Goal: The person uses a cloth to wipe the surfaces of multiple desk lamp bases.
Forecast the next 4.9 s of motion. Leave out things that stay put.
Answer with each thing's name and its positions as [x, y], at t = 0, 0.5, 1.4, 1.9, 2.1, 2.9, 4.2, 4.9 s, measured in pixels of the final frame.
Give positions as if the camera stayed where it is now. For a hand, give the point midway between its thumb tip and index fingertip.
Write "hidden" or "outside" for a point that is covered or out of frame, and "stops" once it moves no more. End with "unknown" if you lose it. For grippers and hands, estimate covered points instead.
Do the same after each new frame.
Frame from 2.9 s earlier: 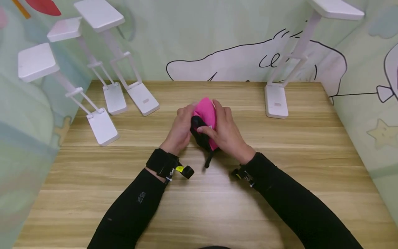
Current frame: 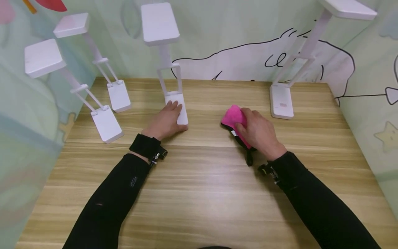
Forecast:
pink and black cleaning cloth: [234, 124] [241, 122] [222, 117] [213, 113] [215, 118] [212, 119] [223, 130] [220, 122]
white folding desk lamp: [169, 71] [205, 85] [221, 93] [220, 93] [220, 93] [220, 93] hidden hidden
left hand: [189, 116] [215, 132] [213, 121] stops
right hand: [244, 117] [251, 114] [230, 116] [218, 117] [220, 123] [221, 122] [225, 132] [222, 130]

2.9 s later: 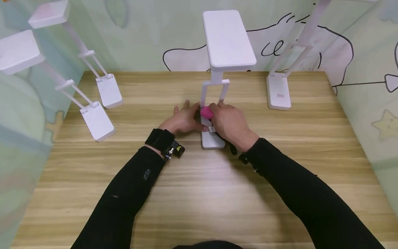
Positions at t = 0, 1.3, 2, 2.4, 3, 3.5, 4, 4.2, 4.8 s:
pink and black cleaning cloth: [208, 113] [219, 124] [216, 117] [215, 119] [214, 112] [205, 118] [221, 126] [220, 119] [214, 115]
right hand: [217, 116] [221, 127] [218, 124] [217, 125] [217, 116] [209, 122] [222, 128] [223, 122] [215, 125]

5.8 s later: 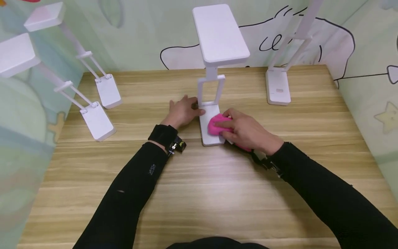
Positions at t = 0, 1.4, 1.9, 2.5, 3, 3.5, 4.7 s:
pink and black cleaning cloth: [220, 126] [210, 143] [206, 143] [244, 142] [226, 138] [232, 112] [235, 133]
right hand: [219, 129] [222, 141] [216, 141] [215, 139] [230, 138] [231, 95] [229, 121]

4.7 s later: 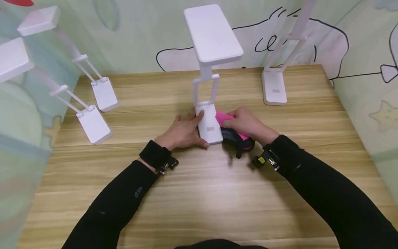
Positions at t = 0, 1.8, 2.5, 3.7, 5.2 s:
pink and black cleaning cloth: [233, 133] [222, 122] [236, 158] [193, 123] [195, 114]
right hand: [226, 122] [221, 111] [233, 146] [215, 116] [218, 129]

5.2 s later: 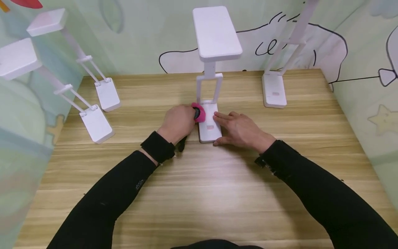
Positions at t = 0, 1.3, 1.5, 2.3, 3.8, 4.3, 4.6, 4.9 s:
pink and black cleaning cloth: [197, 115] [191, 132] [191, 122] [195, 121] [206, 134] [185, 134] stops
left hand: [195, 117] [197, 121] [198, 115] [201, 112] [214, 139] [222, 130] stops
right hand: [219, 130] [218, 129] [218, 129] [219, 128] [219, 128] [221, 127] [221, 122] [221, 121]

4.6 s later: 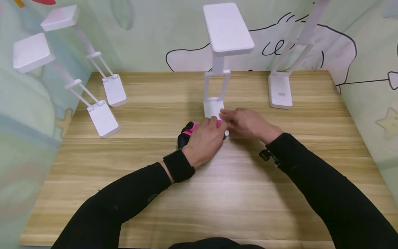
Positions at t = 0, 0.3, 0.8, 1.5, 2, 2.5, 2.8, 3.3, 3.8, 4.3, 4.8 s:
pink and black cleaning cloth: [188, 133] [191, 131] [183, 131] [182, 125] [189, 119] [188, 127] [188, 127] [188, 126] [188, 126] [179, 128] [205, 122]
white folding desk lamp: [217, 76] [216, 76] [216, 76] [218, 76] [219, 77] [220, 77] [227, 73] [250, 58] [254, 52] stops
left hand: [226, 129] [227, 127] [222, 133] [214, 133] [198, 123] [192, 133] [192, 133] [192, 132] [192, 131] [185, 119] [200, 109]
right hand: [226, 121] [225, 120] [226, 121] [227, 121] [227, 122] [221, 132] [227, 127] [245, 112] [250, 104] [248, 105] [218, 109]

